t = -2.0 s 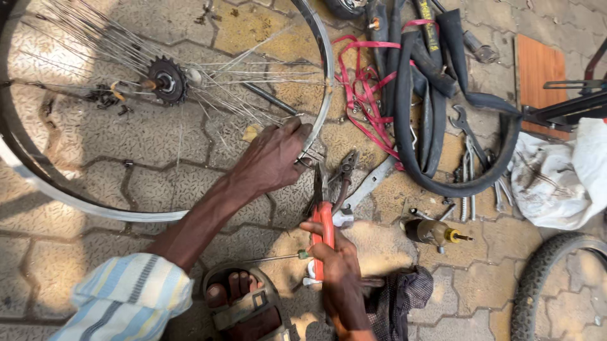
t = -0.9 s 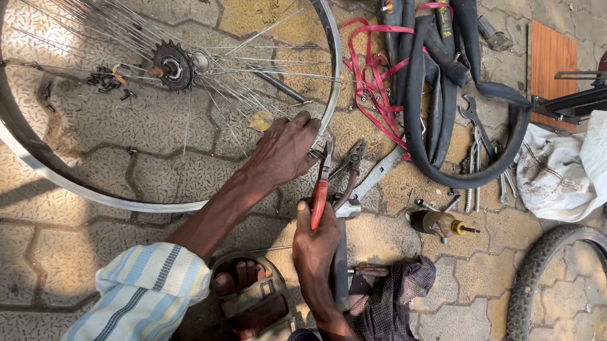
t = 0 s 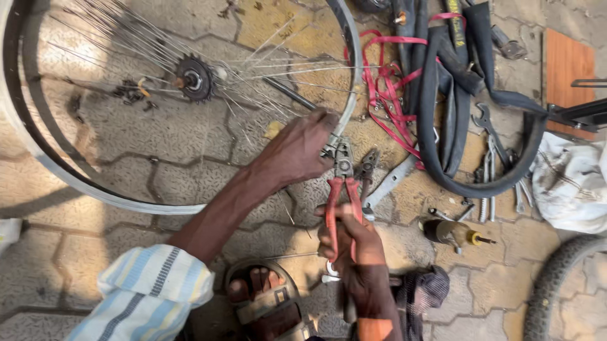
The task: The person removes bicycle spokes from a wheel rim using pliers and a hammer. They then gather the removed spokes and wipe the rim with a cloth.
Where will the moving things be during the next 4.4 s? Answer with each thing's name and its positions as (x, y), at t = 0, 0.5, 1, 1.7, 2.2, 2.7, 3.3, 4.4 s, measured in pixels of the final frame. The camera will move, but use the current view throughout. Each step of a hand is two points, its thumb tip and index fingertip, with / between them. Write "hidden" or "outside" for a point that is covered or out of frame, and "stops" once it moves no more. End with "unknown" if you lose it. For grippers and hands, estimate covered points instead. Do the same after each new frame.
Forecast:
red-handled pliers: (343, 194) (390, 203) (378, 206) stops
silver wheel rim: (175, 57) (180, 65) (186, 71) (204, 83) (197, 84) (203, 96) (192, 96) (192, 96)
wheel hub with sprocket and spokes: (202, 77) (202, 77) (202, 77) (203, 79) (206, 57) outside hidden outside
left hand: (324, 163)/(326, 125) (330, 174)/(338, 140) (166, 93)/(165, 106) (164, 42)/(184, 45) outside unknown
right hand: (356, 213)/(345, 202) (379, 223)/(386, 207) (326, 164)/(334, 151) (300, 146)/(296, 122) (301, 161)/(316, 137) (305, 145)/(312, 132) outside outside

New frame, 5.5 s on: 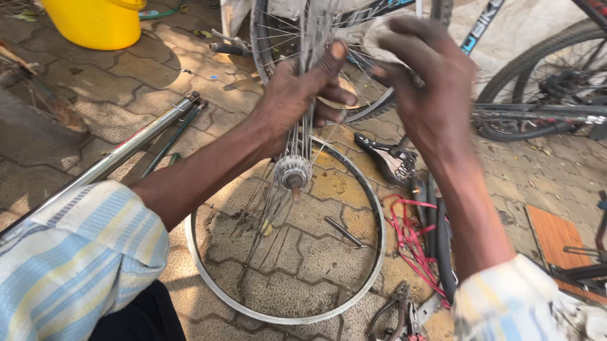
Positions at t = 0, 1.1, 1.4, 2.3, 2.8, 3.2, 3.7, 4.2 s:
wheel hub with sprocket and spokes: (293, 170) (306, 166) (304, 148) (295, 138) (320, 172) (305, 162) (271, 150) (292, 200)
left hand: (335, 59)/(333, 85) (334, 49)/(343, 73) (324, 40)/(319, 54) (326, 53)/(303, 52) (350, 73)/(350, 94) (326, 51)/(323, 62) (268, 54)/(266, 60) (302, 152)/(292, 153)
right hand: (382, 65)/(383, 40) (340, 130)/(325, 96) (341, 147)/(346, 137) (330, 193)/(323, 179) (340, 94)/(346, 91) (329, 203)/(343, 121) (282, 267)/(275, 262) (308, 286)/(299, 289)

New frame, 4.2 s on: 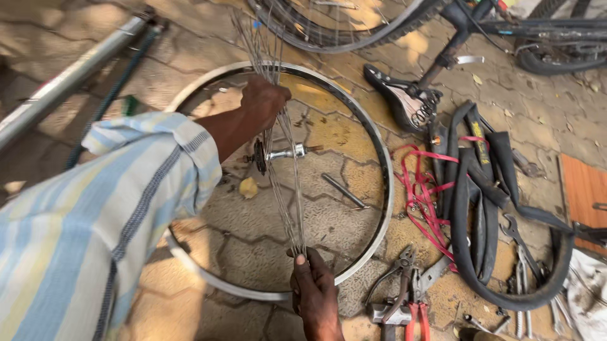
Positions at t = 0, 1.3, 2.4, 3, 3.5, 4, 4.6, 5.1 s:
wheel hub with sprocket and spokes: (281, 153) (294, 139) stops
dark metal punch rod: (344, 191) (353, 206) (451, 292) stops
left hand: (293, 90)/(281, 91) (250, 117)/(243, 107) (243, 185)/(231, 173) (60, 150)/outside (154, 176)/(150, 175) (160, 172)/(162, 171) (221, 196)/(226, 194) (241, 225)/(242, 227)
right hand: (299, 256)/(289, 257) (350, 212)/(351, 219) (396, 271)/(398, 261) (321, 233)/(320, 224) (238, 236)/(223, 227) (238, 231)/(236, 226) (274, 215)/(274, 210) (249, 188)/(248, 182)

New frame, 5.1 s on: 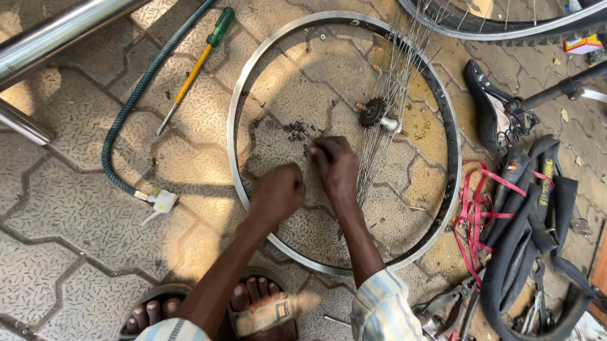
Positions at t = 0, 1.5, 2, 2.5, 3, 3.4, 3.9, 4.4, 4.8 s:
bunch of small spoke nipples: (297, 131) (297, 131) (288, 148) (278, 160) (272, 171) (262, 165) (262, 164) (263, 162) (233, 152)
left hand: (293, 184)/(292, 186) (261, 138)/(271, 146) (267, 143)/(279, 150) (267, 147)/(275, 152) (267, 148)/(281, 152) (251, 138)/(269, 144) (239, 132)/(275, 141) (247, 138)/(275, 140) (212, 131)/(235, 132)
right hand: (314, 151)/(314, 144) (325, 112)/(313, 97) (286, 135)/(284, 116) (297, 164)/(288, 145) (304, 148)/(298, 138) (285, 173)/(288, 157) (303, 181)/(302, 173) (294, 150)/(292, 140) (255, 126)/(246, 117)

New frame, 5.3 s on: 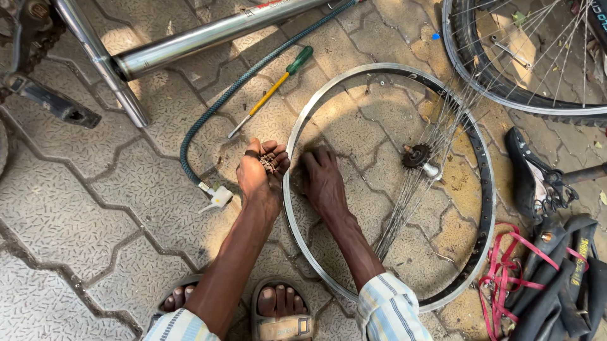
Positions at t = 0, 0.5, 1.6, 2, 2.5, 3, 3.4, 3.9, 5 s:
bunch of small spoke nipples: (268, 162) (273, 161) (296, 175) (295, 170) (300, 176) (321, 193) (336, 205) (334, 217) (332, 213)
left hand: (251, 141)/(271, 145) (258, 135)/(282, 141) (288, 145)/(312, 153) (283, 143)/(310, 149) (292, 146)/(316, 154) (345, 180)/(353, 191) (299, 139)/(291, 136) (239, 92)/(249, 91) (304, 114)/(306, 109)
right hand: (300, 167)/(302, 153) (317, 180)/(316, 160) (333, 177)/(334, 170) (330, 213)/(323, 207) (344, 210)/(350, 204) (355, 183)/(340, 177) (345, 191)/(334, 188) (337, 202)/(327, 202) (337, 198)/(326, 198)

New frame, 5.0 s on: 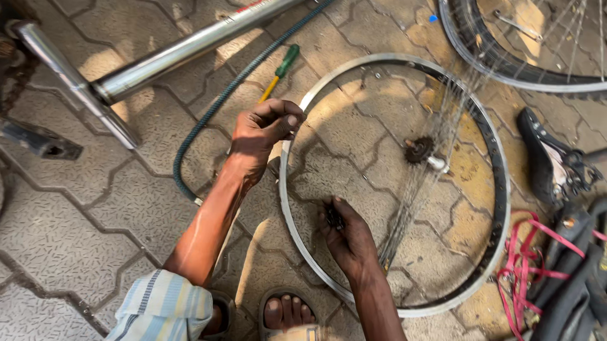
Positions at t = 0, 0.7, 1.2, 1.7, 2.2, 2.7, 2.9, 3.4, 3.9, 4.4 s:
silver wheel rim: (395, 185) (395, 185) (395, 185) (374, 170) stops
bunch of small spoke nipples: (334, 217) (336, 211) (346, 210) (359, 219) (332, 232) (329, 232) (329, 232) (328, 234) (322, 239) (320, 243)
left hand: (295, 118)/(297, 112) (332, 156)/(333, 150) (333, 175)/(340, 172) (267, 121)/(269, 103) (292, 121)/(292, 122) (318, 133)/(326, 138) (323, 137)/(331, 145) (319, 93)/(323, 97) (338, 85)/(334, 92) (358, 87)/(363, 78)
right hand: (338, 200)/(328, 200) (340, 192)/(328, 194) (355, 190)/(340, 189) (360, 201)/(350, 204) (334, 212)/(323, 216) (331, 213)/(320, 217) (331, 213)/(320, 216) (330, 214)/(319, 218) (323, 221)/(312, 225) (320, 222)/(311, 228)

